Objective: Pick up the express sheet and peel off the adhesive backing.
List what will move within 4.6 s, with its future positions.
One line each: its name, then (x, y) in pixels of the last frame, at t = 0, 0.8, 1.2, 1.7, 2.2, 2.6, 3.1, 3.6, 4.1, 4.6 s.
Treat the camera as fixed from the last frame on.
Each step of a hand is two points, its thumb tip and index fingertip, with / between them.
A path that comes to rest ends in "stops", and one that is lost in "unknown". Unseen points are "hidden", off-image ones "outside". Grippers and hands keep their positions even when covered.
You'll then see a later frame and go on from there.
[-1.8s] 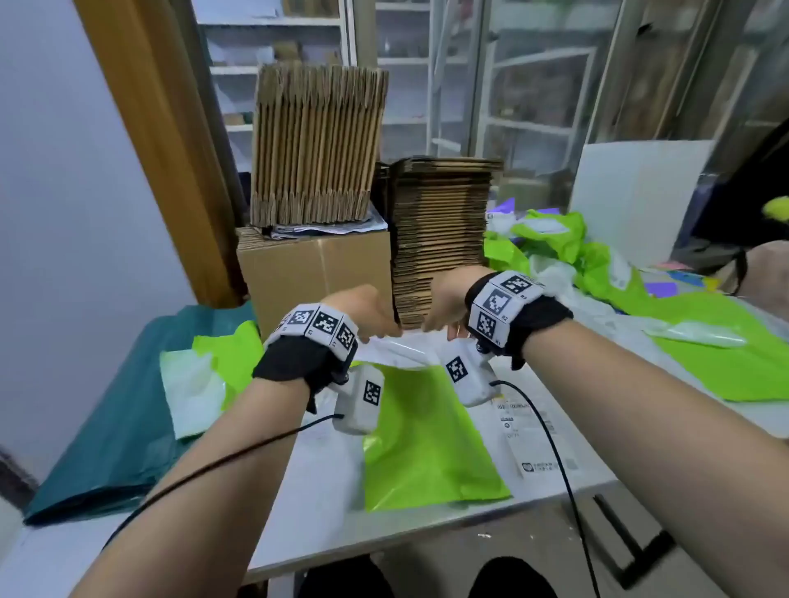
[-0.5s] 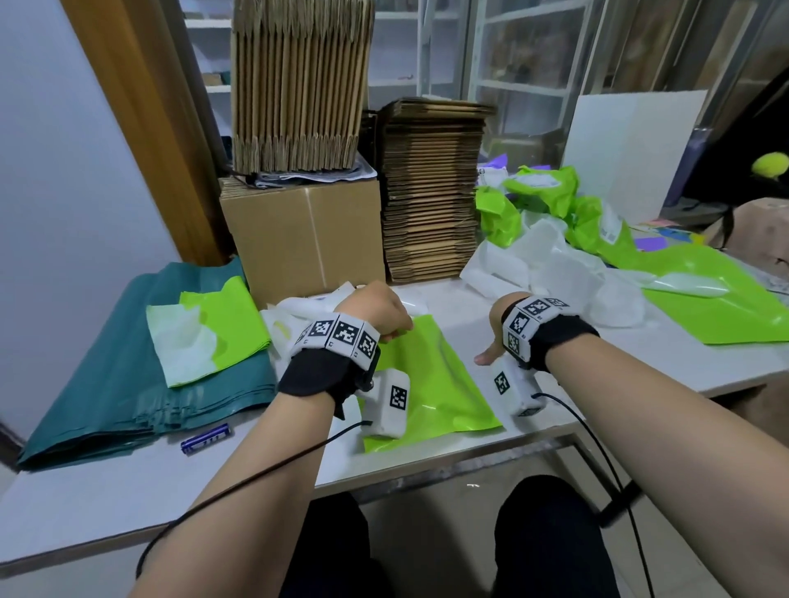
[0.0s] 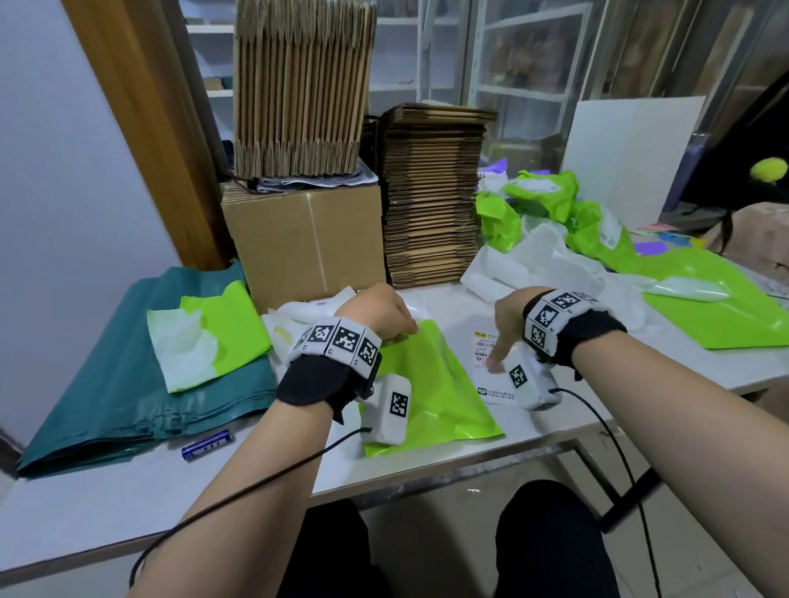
white printed express sheet: (494, 367) (464, 298) (419, 309) (385, 306) (394, 323) (393, 324) (388, 327) stops
left hand: (415, 326)/(409, 331) (433, 324)/(424, 329) (402, 323)/(394, 326) (386, 323)/(383, 311) (393, 323)/(380, 302) (390, 325)/(382, 303) (390, 328)/(386, 300) (382, 325)/(382, 302) (378, 326)/(374, 313) (379, 331)/(380, 312)
right hand: (481, 368)/(515, 338) (473, 277)/(463, 268) (427, 292)/(441, 249) (388, 325)/(388, 311) (392, 321)/(393, 319) (385, 320)/(392, 322) (387, 321)/(391, 325) (384, 311)/(386, 330) (390, 319)/(385, 329) (377, 318)/(385, 328)

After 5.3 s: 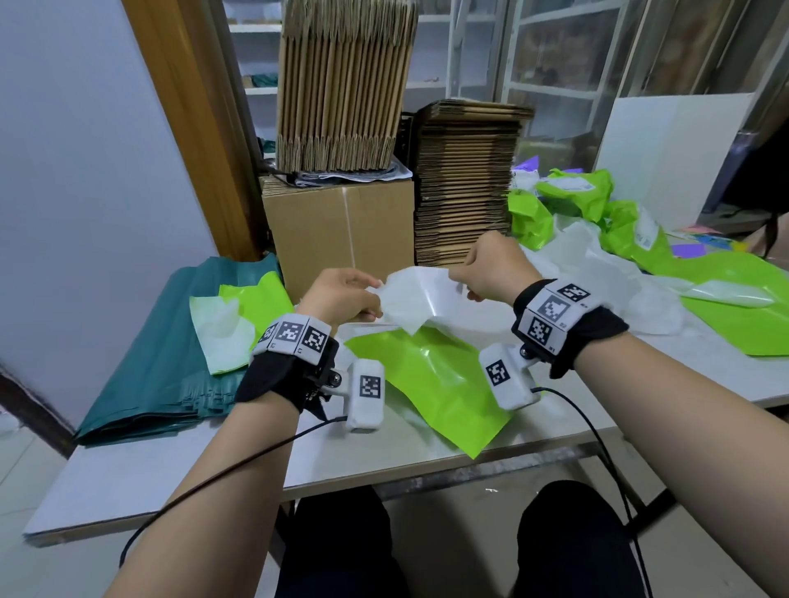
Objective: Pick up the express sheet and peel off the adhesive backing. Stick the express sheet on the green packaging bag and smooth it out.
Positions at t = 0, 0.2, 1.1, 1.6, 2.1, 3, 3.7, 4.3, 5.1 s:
white printed express sheet: (446, 297) (453, 286) (425, 278) (380, 261) (383, 272) (443, 296) (449, 317) (447, 336) (435, 342)
green packaging bag: (438, 383) (438, 383) (438, 383) (438, 383) (432, 383) (446, 368) stops
white adhesive backing paper: (401, 300) (386, 299) (381, 324) (381, 324) (381, 324) hidden hidden hidden hidden
left hand: (374, 314)/(380, 293) (345, 307)/(352, 292) (411, 254)/(408, 288) (375, 273)/(374, 279) (388, 298)/(380, 299) (425, 320)/(422, 322) (429, 335)/(419, 341) (431, 359)/(420, 361) (418, 364)/(408, 362)
right hand: (456, 271)/(465, 287) (480, 264)/(493, 273) (430, 252)/(428, 262) (449, 333)/(453, 315) (428, 372)/(468, 361) (470, 312)/(468, 312) (477, 334)/(484, 321) (473, 344)/(482, 335) (448, 357)/(441, 323)

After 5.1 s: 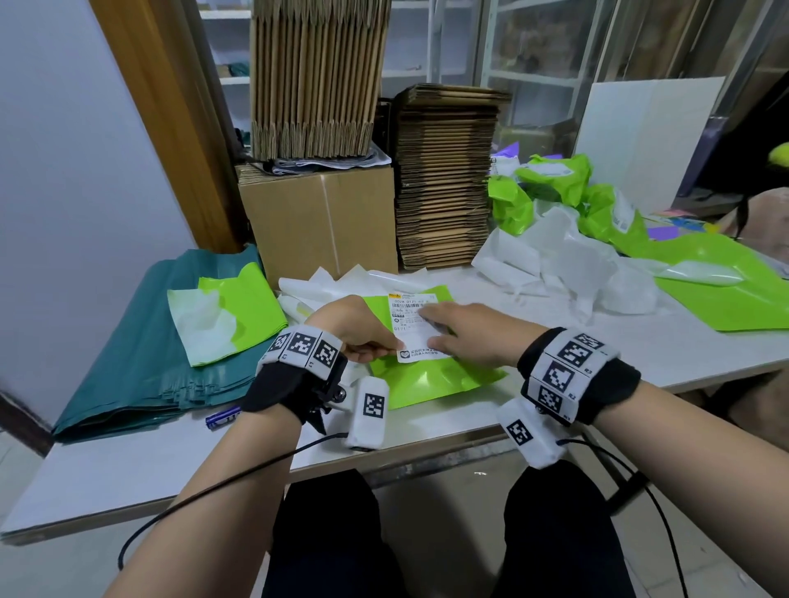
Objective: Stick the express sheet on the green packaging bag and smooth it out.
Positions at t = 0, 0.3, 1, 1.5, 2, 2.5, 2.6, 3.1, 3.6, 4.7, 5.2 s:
left hand: (401, 349)/(391, 348) (399, 348)/(388, 347) (388, 348)/(376, 350) (391, 290)/(391, 285) (416, 298)/(369, 303) (394, 301)/(374, 286) (379, 302)/(372, 289) (397, 300)/(370, 294) (386, 324)/(375, 321) (384, 320)/(370, 318) (374, 322)/(371, 322)
right hand: (430, 341)/(424, 308) (427, 347)/(423, 309) (400, 348)/(405, 308) (406, 343)/(414, 308) (403, 343)/(413, 309) (404, 345)/(415, 311) (405, 345)/(416, 311) (404, 344)/(415, 308) (391, 341)/(390, 310) (404, 309)/(399, 307) (414, 328)/(429, 298)

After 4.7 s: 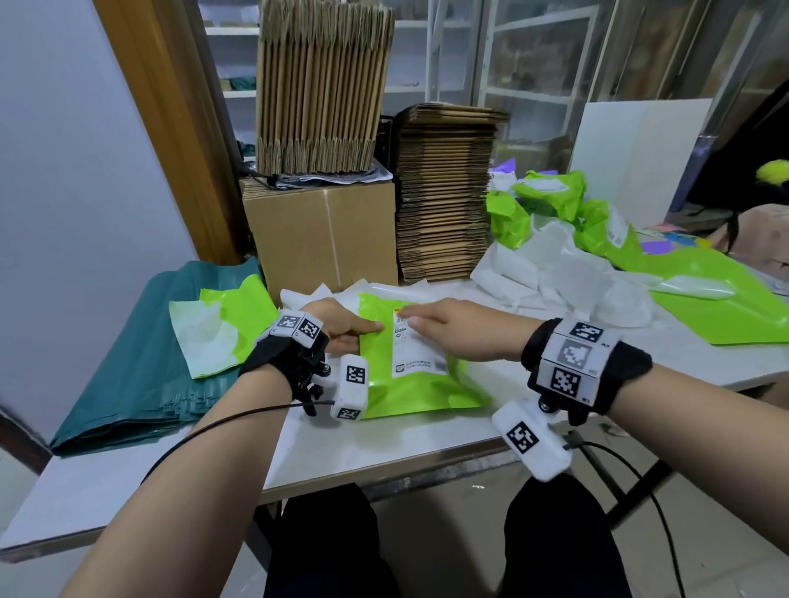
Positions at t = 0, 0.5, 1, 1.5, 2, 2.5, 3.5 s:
left hand: (385, 333)/(371, 330) (375, 335)/(372, 334) (375, 334)/(371, 335) (371, 350)/(366, 354) (376, 354)/(364, 358) (364, 354)/(357, 359) (374, 362)/(368, 368)
right hand: (407, 322)/(400, 319) (415, 341)/(430, 311) (443, 374)/(443, 312) (457, 354)/(469, 350) (468, 329)/(472, 346) (404, 325)/(415, 308) (454, 341)/(467, 344)

